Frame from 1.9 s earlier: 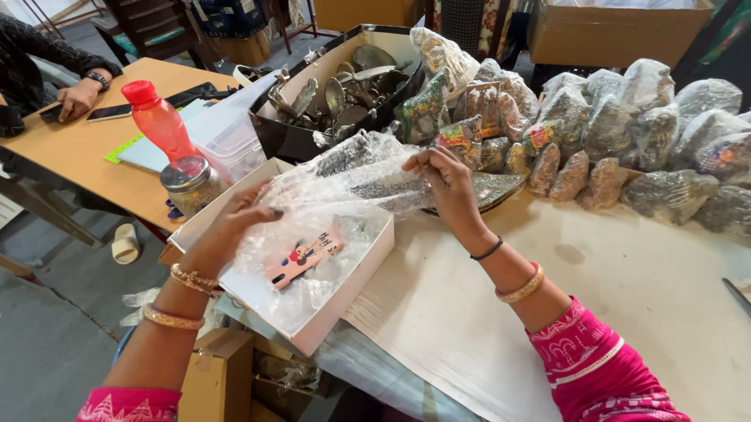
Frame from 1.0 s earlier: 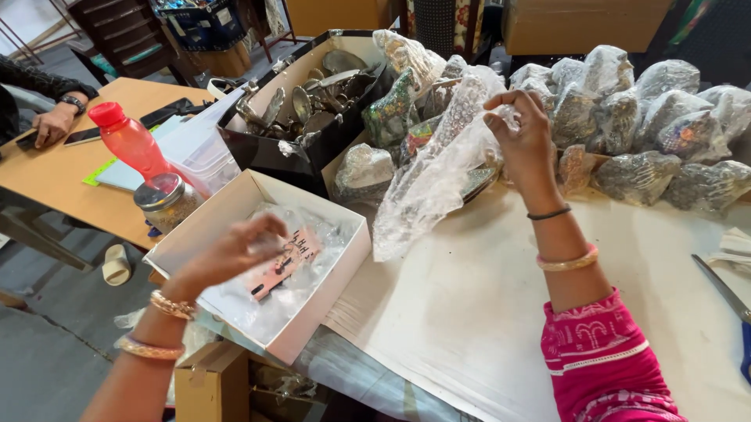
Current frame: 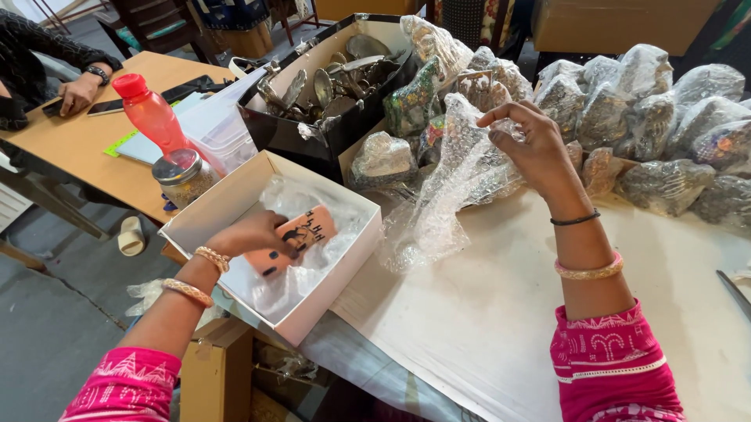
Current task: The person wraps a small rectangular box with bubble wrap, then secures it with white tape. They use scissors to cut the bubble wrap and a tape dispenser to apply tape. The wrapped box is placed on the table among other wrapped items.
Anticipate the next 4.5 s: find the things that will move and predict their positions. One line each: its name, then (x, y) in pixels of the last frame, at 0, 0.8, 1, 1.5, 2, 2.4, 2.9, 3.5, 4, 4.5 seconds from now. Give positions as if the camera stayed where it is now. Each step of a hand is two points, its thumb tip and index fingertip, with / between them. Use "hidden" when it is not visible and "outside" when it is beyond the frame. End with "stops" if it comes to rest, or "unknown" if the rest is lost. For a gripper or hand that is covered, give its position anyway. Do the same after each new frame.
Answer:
clear bubble wrap sheet: (449, 182) (487, 210) (537, 203) (686, 201) (657, 205) (634, 175) (633, 205) (619, 241) (662, 239) (641, 218)
phone in pink cartoon case: (293, 239) (317, 247) (317, 247) (317, 247) (317, 247) (317, 247) (317, 247) hidden hidden hidden
left hand: (296, 260)/(289, 241) (351, 209)/(345, 192) (498, 217)/(467, 196) (601, 255)/(602, 244) (603, 185)/(604, 175) (528, 116)/(527, 128) (518, 128)/(520, 145) (540, 188)/(544, 178) (598, 217)/(610, 167) (567, 169)/(577, 156)
right hand: (487, 136)/(483, 125) (531, 141)/(528, 124) (600, 134)/(595, 121) outside (749, 181)/outside outside outside outside (645, 196)/(660, 186) (733, 177)/(727, 183)

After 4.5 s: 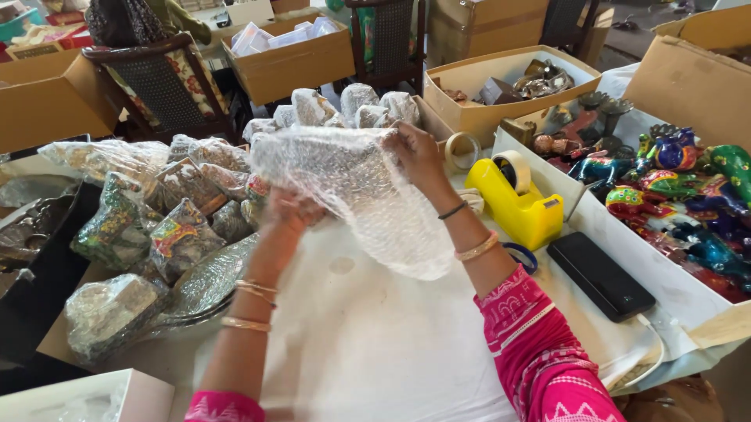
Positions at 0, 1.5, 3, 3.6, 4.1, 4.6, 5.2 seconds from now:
clear bubble wrap sheet: (364, 193) (332, 175) (358, 188) (354, 195) (349, 221) (303, 190) (346, 220)
left hand: (293, 190)/(296, 176) (280, 178)/(287, 199) (305, 212)/(302, 228) (256, 175)/(256, 167) (288, 191)/(279, 158) (256, 169)/(192, 134) (264, 179)/(258, 190)
right hand: (385, 138)/(388, 142) (382, 150)/(380, 140) (401, 123)/(405, 125) (408, 125)/(404, 130) (351, 166)/(366, 165) (345, 187)/(339, 174) (373, 150)/(372, 148)

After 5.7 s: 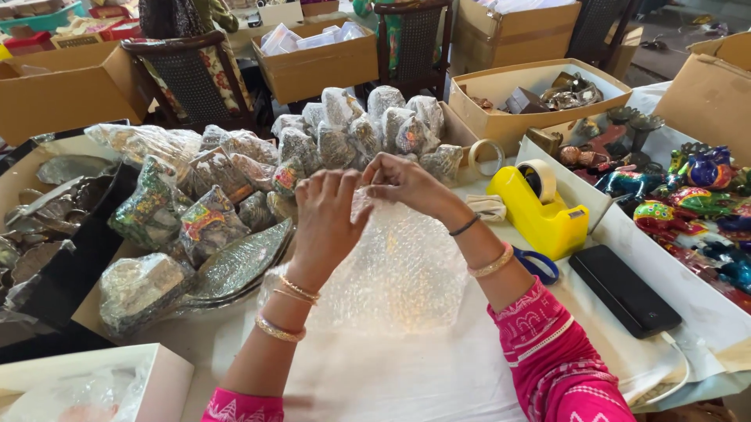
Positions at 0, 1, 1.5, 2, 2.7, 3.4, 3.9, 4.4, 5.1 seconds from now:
clear bubble wrap sheet: (387, 264) (371, 247) (368, 240) (375, 197) (425, 267) (391, 285) (399, 277) (404, 269) (404, 256)
left hand: (371, 205)/(356, 176) (312, 185)/(314, 182) (313, 202)/(316, 198) (340, 200)/(344, 200) (427, 311)/(432, 263) (420, 298)/(414, 250) (411, 270)/(406, 237) (418, 281)/(393, 242) (433, 300)/(411, 247)
right hand: (367, 190)/(366, 181) (386, 180)/(384, 177) (426, 163)/(423, 157) (451, 138)/(433, 128) (457, 180)/(450, 172) (440, 252)/(443, 233) (505, 244)/(511, 238) (530, 278)/(526, 262) (496, 216)/(504, 209)

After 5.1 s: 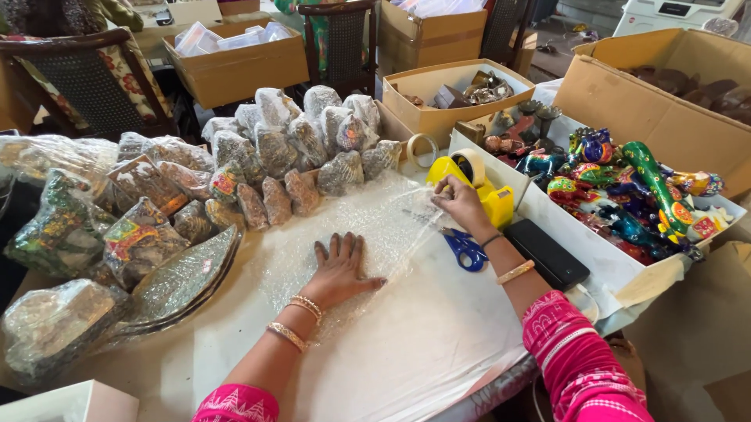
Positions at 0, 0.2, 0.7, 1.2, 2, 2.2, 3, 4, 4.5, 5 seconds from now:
clear bubble wrap sheet: (352, 246) (354, 242) (357, 242) (360, 252) (361, 255) (359, 258) (345, 264) (347, 253) stops
blue-handled scissors: (455, 240) (455, 240) (455, 240) (452, 247) (483, 276) (478, 284) (472, 261) stops
left hand: (383, 283)/(358, 237) (381, 282)/(359, 236) (381, 281)/(359, 235) (373, 283)/(351, 234) (378, 286)/(352, 234) (373, 293)/(354, 237) (362, 280)/(350, 239) (359, 269)/(348, 230) stops
right hand: (433, 200)/(438, 193) (436, 203)/(438, 195) (440, 199)/(454, 203) (464, 261)/(474, 243) (510, 292)/(490, 268) (511, 304)/(488, 272) (473, 176)/(471, 175) (414, 106)/(422, 98) (416, 103)/(427, 94) (425, 81)/(430, 78)

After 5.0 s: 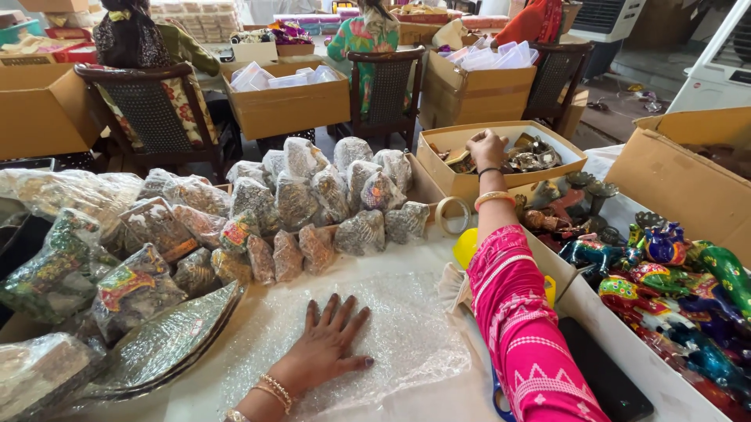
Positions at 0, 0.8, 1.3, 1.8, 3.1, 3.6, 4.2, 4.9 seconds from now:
clear bubble wrap sheet: (358, 334) (377, 379) stops
floral painted box lid: (467, 149) (398, 221) (361, 288) (359, 300) (354, 281) (368, 278) (363, 264) (351, 271)
floral painted box base: (469, 155) (399, 268) (351, 364) (353, 365) (368, 339) (401, 369) (398, 359) (369, 344)
small white cloth: (453, 285) (453, 285) (453, 285) (376, 274) (397, 249) (424, 255) (429, 252) (409, 286)
left hand: (371, 362)/(364, 309) (357, 313)/(318, 252) (342, 300)/(330, 280) (354, 324)/(333, 275) (316, 283)/(323, 280) (316, 282)/(326, 279) (335, 294)/(324, 266) (309, 279)/(309, 291)
right hand: (467, 144)/(472, 141) (446, 187)/(445, 178) (445, 298)/(437, 275) (385, 272)/(379, 265) (400, 287)/(391, 257) (447, 257)/(404, 229) (411, 270)/(403, 233) (403, 312)/(404, 248)

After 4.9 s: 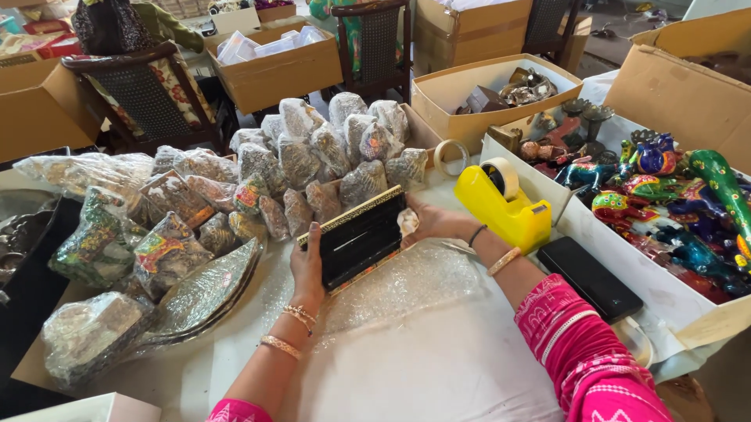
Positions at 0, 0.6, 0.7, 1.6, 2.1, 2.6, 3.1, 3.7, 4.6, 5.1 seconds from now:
floral painted box lid: (352, 215) (346, 213) (340, 207) (368, 198) (313, 191) (324, 203) (335, 205) (366, 238) (369, 238) (355, 205)
floral painted box base: (361, 251) (358, 258) (358, 258) (358, 258) (358, 258) (358, 258) (358, 258) (358, 258) (383, 255) (358, 228)
small white cloth: (407, 222) (407, 181) (383, 200) (370, 222) (365, 243) (355, 242) (457, 203) (470, 198) stops
left hand: (313, 224)/(316, 237) (302, 219)/(302, 224) (302, 219)/(310, 226) (329, 228)/(338, 232) (289, 224)/(292, 229) (298, 231)/(300, 235) (306, 229)/(306, 235) (339, 267)/(327, 240) (347, 279)/(332, 244) (320, 251)/(313, 202)
right hand: (404, 246)/(401, 189) (397, 190)/(410, 168) (381, 210)/(390, 189) (376, 223)/(375, 210) (385, 245)/(380, 240) (376, 242)/(368, 234) (465, 180)/(466, 176) (392, 215)/(394, 212) (390, 219)/(393, 206) (392, 216)/(389, 187)

